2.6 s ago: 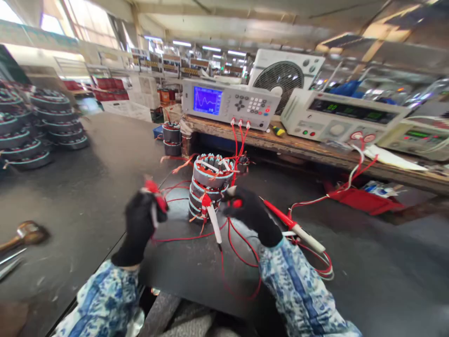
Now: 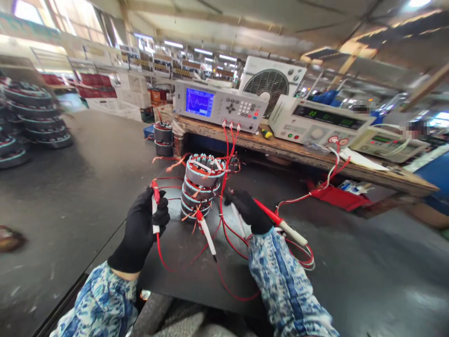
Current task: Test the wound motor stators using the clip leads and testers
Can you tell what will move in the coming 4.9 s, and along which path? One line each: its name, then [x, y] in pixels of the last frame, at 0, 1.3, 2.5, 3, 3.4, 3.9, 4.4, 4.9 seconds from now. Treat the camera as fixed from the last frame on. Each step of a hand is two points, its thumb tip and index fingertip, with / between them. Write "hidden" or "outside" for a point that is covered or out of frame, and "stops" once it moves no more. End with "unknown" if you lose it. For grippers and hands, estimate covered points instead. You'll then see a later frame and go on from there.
red and white clip lead: [155, 208] [158, 208] [164, 210] [162, 210] [161, 210] [158, 211] stops
red and white clip lead: [206, 232] [206, 232] [206, 232] [206, 232] [206, 232] [210, 255] [200, 245] [200, 245]
red and white clip lead: [235, 210] [240, 201] hidden [235, 199] [234, 190] [219, 262] [223, 231] [227, 216]
left hand: [153, 189]/[159, 198] [159, 190]/[161, 204] [167, 193]/[168, 205] [167, 193]/[167, 205] [167, 201]/[163, 212] [166, 198]/[165, 205] [165, 200]/[166, 208] [166, 201]/[166, 210]
right hand: [222, 209]/[220, 221] [226, 184]/[227, 190] unknown

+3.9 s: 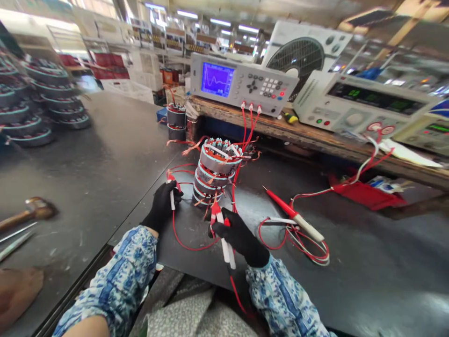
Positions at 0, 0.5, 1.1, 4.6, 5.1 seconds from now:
red and white clip lead: [171, 193] [172, 194] [171, 195] [176, 207] [176, 208]
red and white clip lead: [222, 239] [213, 228] stops
red and white clip lead: [229, 245] [234, 217] [239, 202] [229, 204] [246, 209]
left hand: [179, 180]/[177, 187] [177, 182]/[178, 190] [179, 183]/[179, 192] [185, 211]/[180, 199] [180, 199]/[182, 201]
right hand: [209, 218]/[211, 224] [222, 195]/[228, 204] [240, 181]/[243, 194] [228, 189]/[225, 198] [240, 184]/[233, 192]

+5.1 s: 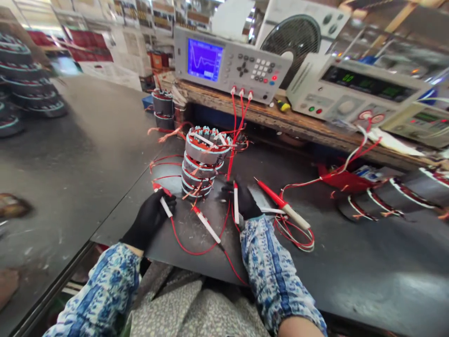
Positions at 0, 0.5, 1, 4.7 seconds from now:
red and white clip lead: [236, 201] [221, 230] [234, 210] [224, 219]
left hand: [168, 193]/[169, 195] [166, 191]/[169, 195] [162, 192]/[168, 194] [173, 207]/[167, 194]
right hand: [229, 176]/[223, 184] [194, 227]/[205, 225] [218, 193]/[221, 198] [202, 199]/[208, 208]

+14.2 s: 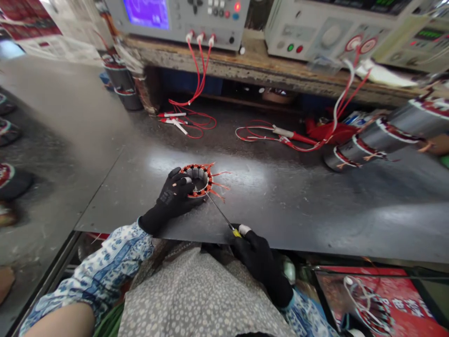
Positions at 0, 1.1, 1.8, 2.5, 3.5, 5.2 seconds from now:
single copper-wound stator: [196, 182] [197, 183] [196, 181] [206, 175] [206, 171] [205, 171]
yellow-handled screwdriver: [236, 232] [214, 236] [228, 187] [239, 224] [212, 212] [242, 179]
left hand: [204, 196]/[199, 189] [205, 197]/[211, 183] [207, 195]/[209, 181] [205, 192]/[207, 180] [214, 176]/[219, 173] [215, 184]/[213, 181]
right hand: [234, 236]/[232, 228] [200, 212]/[195, 224] [225, 195]/[232, 199] [232, 225]/[227, 220] [207, 188]/[206, 197] [243, 191]/[239, 193]

